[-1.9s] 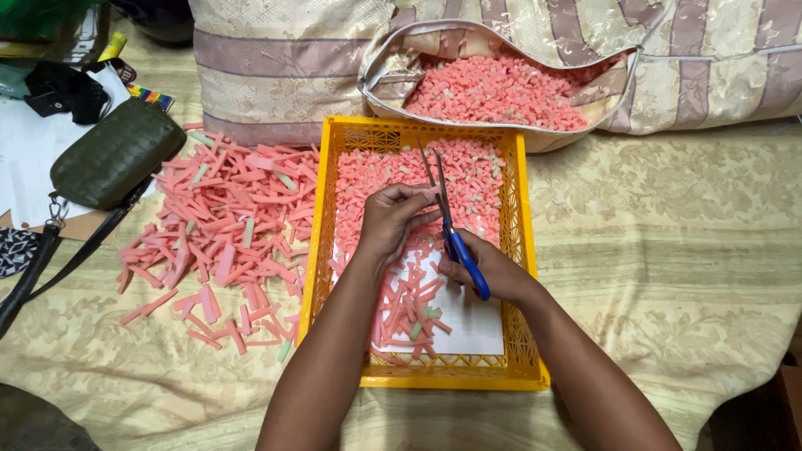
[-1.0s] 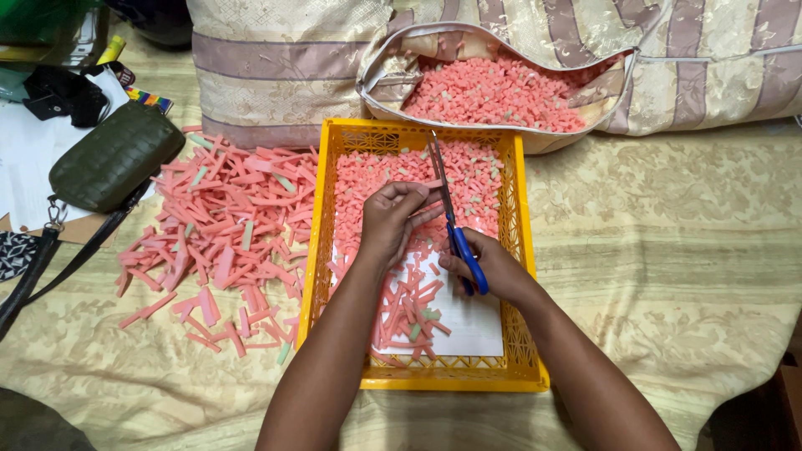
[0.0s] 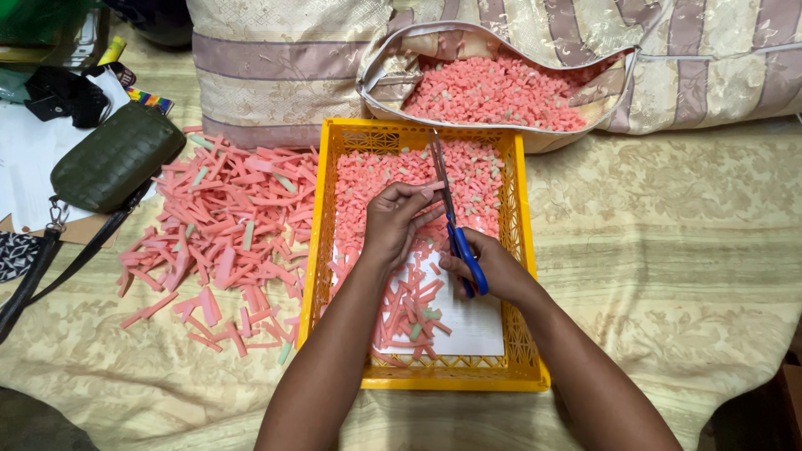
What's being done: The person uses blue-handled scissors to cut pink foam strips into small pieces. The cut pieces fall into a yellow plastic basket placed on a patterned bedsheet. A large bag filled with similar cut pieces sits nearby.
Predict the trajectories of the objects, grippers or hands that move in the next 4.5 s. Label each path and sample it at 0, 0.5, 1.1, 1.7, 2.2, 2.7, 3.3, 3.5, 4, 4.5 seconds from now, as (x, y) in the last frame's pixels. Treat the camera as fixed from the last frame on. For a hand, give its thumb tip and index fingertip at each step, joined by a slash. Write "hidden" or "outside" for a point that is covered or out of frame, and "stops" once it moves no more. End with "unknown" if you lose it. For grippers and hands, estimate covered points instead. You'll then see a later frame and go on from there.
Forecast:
blue-handled scissors: (451, 220) (449, 221) (448, 222) (503, 190) (495, 192) (486, 195) (448, 226) (445, 226) (444, 226) (497, 192)
short pink foam piece: hidden hidden hidden hidden hidden (431, 211) (425, 195) (426, 194) (425, 193) hidden
left hand: (423, 192)/(423, 194) (426, 194)/(426, 194) (429, 194)/(427, 195) (426, 250)/(436, 248) (425, 265)/(427, 264) (428, 219)/(431, 217) (421, 197)/(414, 183) (420, 195)/(411, 181) (419, 194)/(409, 183) (428, 261)/(427, 256)
right hand: (439, 258)/(446, 257) (440, 260)/(445, 255) (439, 264)/(445, 255) (487, 209)/(471, 210) (478, 214)/(465, 212) (467, 221)/(461, 213) (440, 257)/(438, 246) (439, 260)/(436, 249) (437, 267)/(443, 261) (480, 209)/(469, 210)

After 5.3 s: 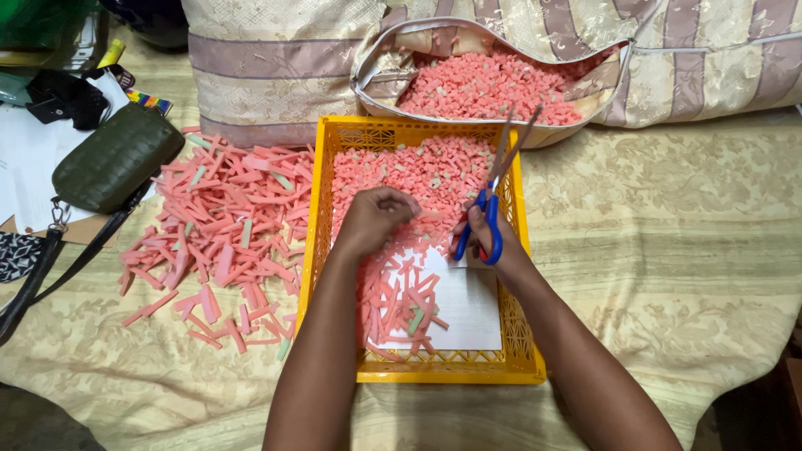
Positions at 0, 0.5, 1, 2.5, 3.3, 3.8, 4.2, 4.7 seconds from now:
blue-handled scissors: (490, 189) (449, 214) stops
pink foam strip: (424, 214) (425, 182) stops
left hand: (416, 213)/(415, 209) (409, 187)/(414, 186) (407, 184)/(410, 186) (416, 187)/(416, 189) (421, 191)/(422, 190) (422, 188)/(423, 188) stops
right hand: (474, 206)/(465, 207) (443, 246)/(440, 242) (437, 251)/(442, 248) (437, 253)/(441, 250) (433, 257)/(436, 243) (434, 261)/(438, 250) (436, 254)/(439, 247) (436, 254)/(438, 246)

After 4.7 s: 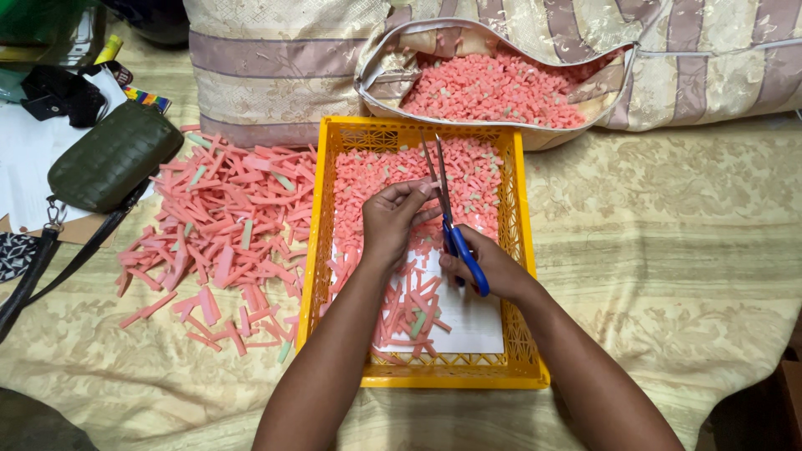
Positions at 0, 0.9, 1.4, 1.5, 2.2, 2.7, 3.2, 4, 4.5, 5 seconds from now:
blue-handled scissors: (447, 219) (482, 196) (482, 196) (481, 197) (451, 219) (448, 219) (447, 220) (448, 220) (447, 221) (502, 188)
pink foam strip: hidden hidden hidden hidden (417, 182) (423, 184) (424, 186) (432, 189) (431, 190) hidden
left hand: (423, 189)/(429, 184) (382, 224)/(381, 227) (416, 270)/(412, 259) (417, 266)/(416, 260) (409, 185)/(413, 182) (414, 187)/(421, 187) (416, 187)/(421, 187) (425, 192)/(430, 189) (428, 191)/(430, 187) (434, 252)/(438, 243)
right hand: (439, 257)/(441, 248) (468, 219)/(459, 216) (465, 223)/(458, 221) (465, 224)/(458, 217) (444, 252)/(438, 241) (440, 260)/(445, 253) (440, 261)/(445, 255) (440, 257)/(439, 243) (437, 264)/(446, 256) (485, 208)/(475, 207)

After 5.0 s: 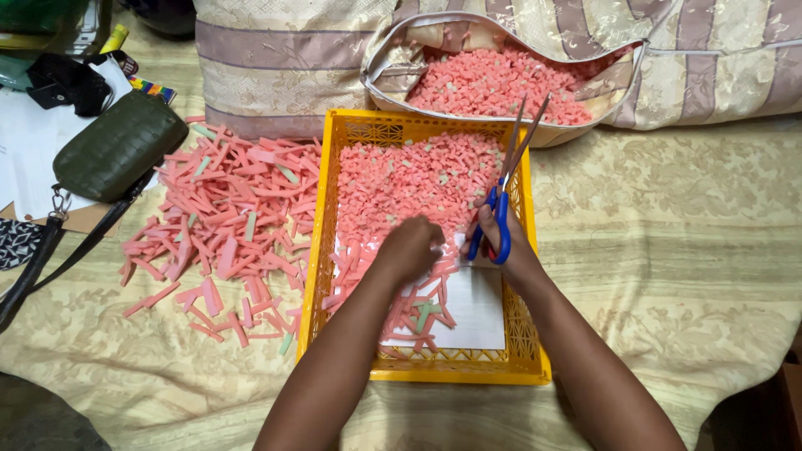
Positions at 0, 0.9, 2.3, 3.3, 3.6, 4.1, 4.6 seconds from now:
blue-handled scissors: (503, 185) (491, 189) (447, 221) stops
pink foam strip: hidden (421, 203) (424, 192) (423, 189) (425, 189) (427, 190) (424, 183)
left hand: (434, 249)/(438, 240) (414, 208)/(408, 204) (411, 193)/(410, 198) (413, 191)/(417, 195) (417, 192)/(419, 194) (419, 191)/(424, 191) (416, 188)/(425, 180)
right hand: (485, 205)/(475, 204) (467, 219)/(468, 206) (440, 259)/(436, 246) (440, 261)/(436, 251) (439, 261)/(437, 243) (439, 263)/(435, 240) (439, 261)/(438, 246)

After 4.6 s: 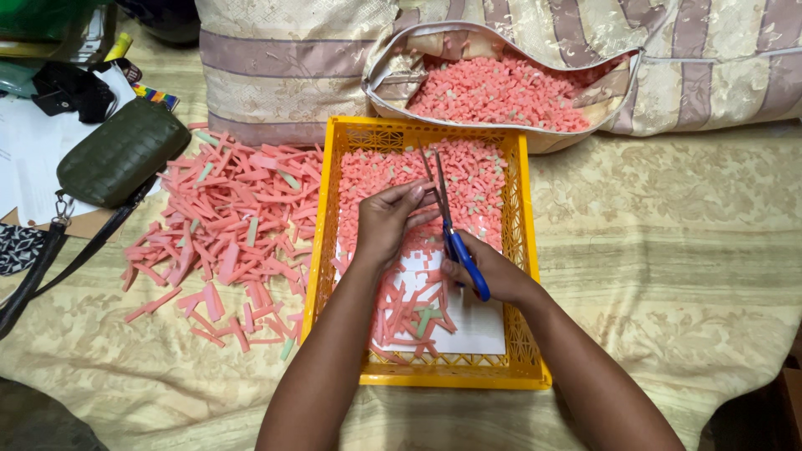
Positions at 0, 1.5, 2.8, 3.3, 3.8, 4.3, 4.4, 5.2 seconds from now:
blue-handled scissors: (447, 225) (447, 226) (517, 189) (504, 191) (465, 215) (452, 221) stops
pink foam strip: (435, 277) (435, 277) (441, 273) (431, 229) (419, 200) (434, 191) stops
left hand: (417, 191)/(426, 184) (423, 194)/(427, 188) (442, 278)/(434, 268) (436, 229)/(434, 218) (420, 197)/(417, 193) (423, 196)/(422, 195) stops
right hand: (439, 263)/(438, 249) (440, 262)/(438, 253) (505, 206)/(485, 202) (487, 214)/(475, 208) (450, 245)/(452, 238) (443, 256)/(444, 248) (443, 256)/(442, 246) (441, 262)/(447, 257)

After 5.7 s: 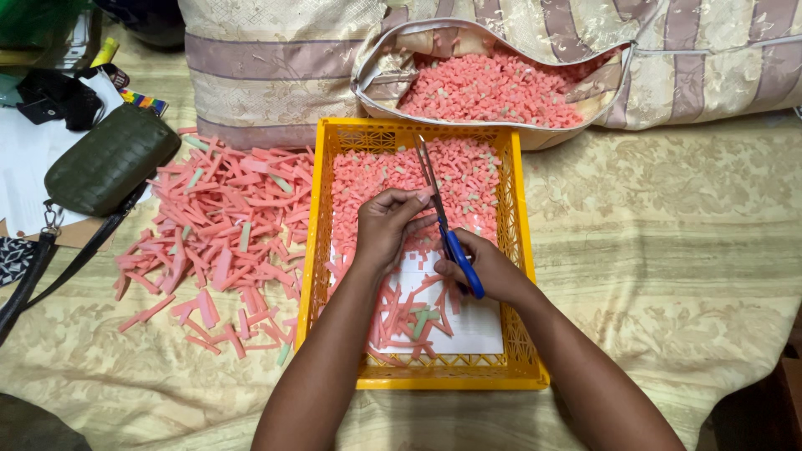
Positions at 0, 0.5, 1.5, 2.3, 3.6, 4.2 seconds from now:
blue-handled scissors: (444, 223) (441, 224) (441, 223) (441, 226) (442, 228) (492, 189)
left hand: (419, 196)/(423, 197) (423, 198)/(425, 198) (417, 193)/(422, 191) (423, 200)/(420, 194) (422, 201)/(418, 197) (430, 285)/(429, 269)
right hand: (437, 265)/(439, 254) (433, 267)/(440, 256) (436, 264)/(438, 255) (433, 263)/(438, 252) (436, 265)/(443, 266) (477, 213)/(466, 206)

